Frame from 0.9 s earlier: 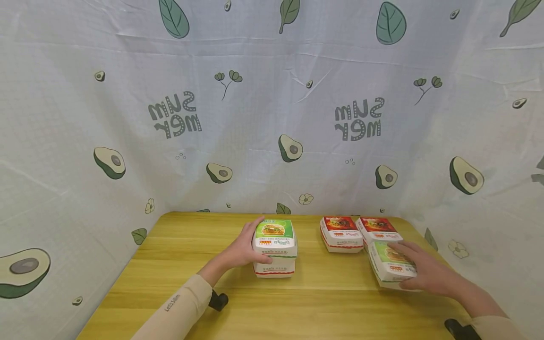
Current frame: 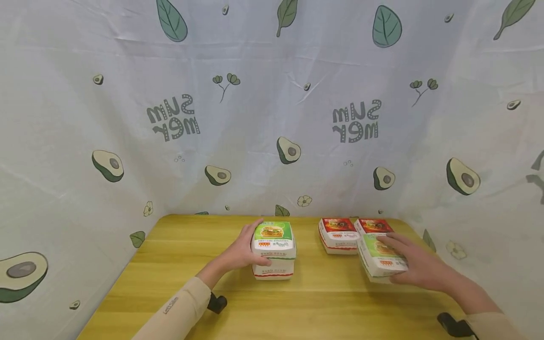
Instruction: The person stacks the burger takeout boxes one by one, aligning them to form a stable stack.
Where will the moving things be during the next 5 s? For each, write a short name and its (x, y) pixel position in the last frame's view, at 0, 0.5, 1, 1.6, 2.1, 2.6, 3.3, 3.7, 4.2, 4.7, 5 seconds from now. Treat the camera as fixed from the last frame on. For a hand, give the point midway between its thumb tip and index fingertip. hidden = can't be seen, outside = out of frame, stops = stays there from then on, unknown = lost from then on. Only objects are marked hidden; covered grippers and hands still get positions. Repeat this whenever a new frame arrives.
green and white burger box: (383, 258) (371, 251) (360, 246) (348, 241) (340, 238) (333, 235) (319, 230) (314, 229) (307, 226) (301, 226) (298, 226)
right hand: (393, 261) (383, 253) (371, 248) (359, 242) (351, 239) (344, 237) (329, 233) (324, 231) (315, 229) (310, 228) (307, 228)

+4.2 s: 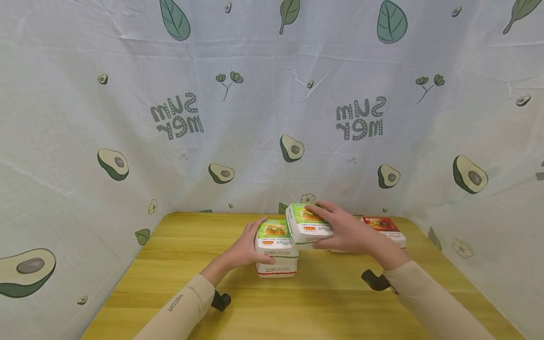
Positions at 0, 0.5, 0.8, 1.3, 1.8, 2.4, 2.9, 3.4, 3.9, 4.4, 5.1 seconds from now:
green and white burger box: (310, 225) (304, 224) (301, 225) (297, 224) (292, 224) (287, 224) (284, 224) (281, 225) stops
right hand: (318, 227) (313, 227) (310, 226) (305, 226) (301, 226) (296, 225) (293, 226) (289, 226) stops

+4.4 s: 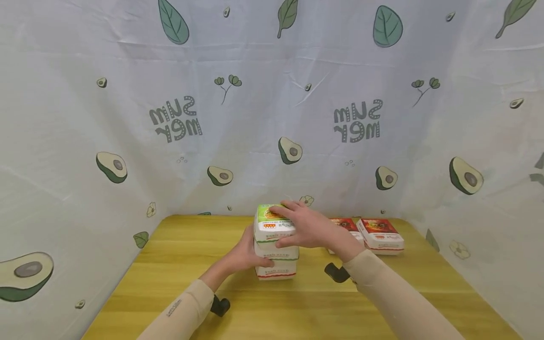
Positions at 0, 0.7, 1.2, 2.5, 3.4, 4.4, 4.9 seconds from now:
left hand: (285, 245) (284, 243) (276, 246) (278, 242) (278, 244) (270, 228) (274, 218)

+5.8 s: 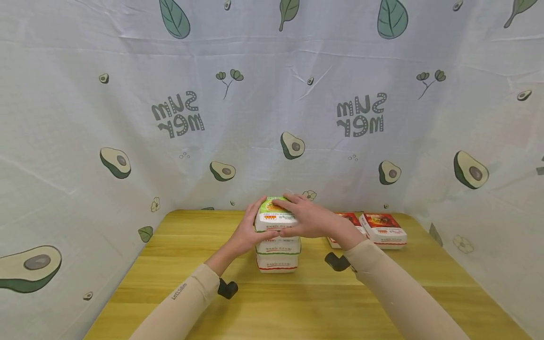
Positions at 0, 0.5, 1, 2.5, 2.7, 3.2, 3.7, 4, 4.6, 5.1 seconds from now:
right hand: (285, 219) (296, 213) (322, 206) (375, 217) (378, 220) (384, 226) (383, 229) (385, 232) (393, 236) (393, 240)

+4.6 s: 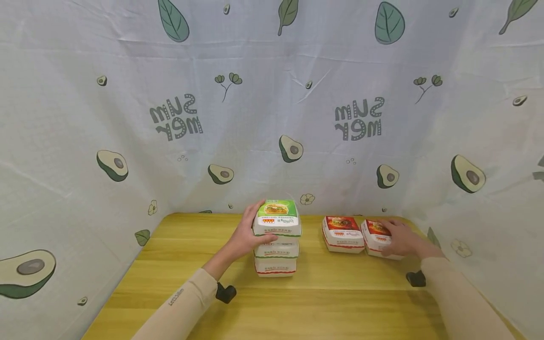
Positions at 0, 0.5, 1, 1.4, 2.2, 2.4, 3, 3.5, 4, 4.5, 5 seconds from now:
red and white burger box: (384, 239) (386, 242) (387, 244) (390, 244) (391, 233) (388, 232) (380, 223) (372, 217) (366, 211) (357, 208) (345, 205)
right hand: (391, 240) (391, 243) (395, 245) (398, 244) (399, 235) (397, 233) (388, 225) (382, 219) (376, 213) (366, 210) (355, 207)

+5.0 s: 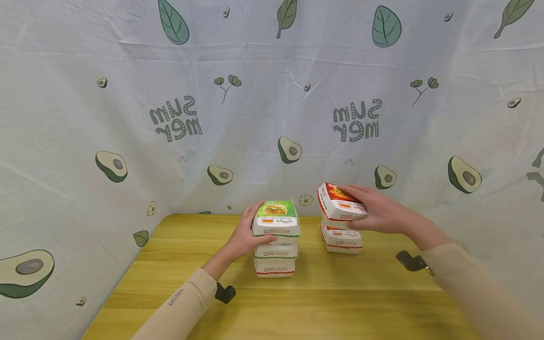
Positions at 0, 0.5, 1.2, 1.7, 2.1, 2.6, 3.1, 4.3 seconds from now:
red and white burger box: (343, 205) (330, 203) (312, 200) (301, 200) (292, 201) (285, 201) (282, 202) (278, 202)
right hand: (352, 207) (340, 204) (322, 201) (311, 200) (302, 203) (294, 202) (290, 202) (286, 203)

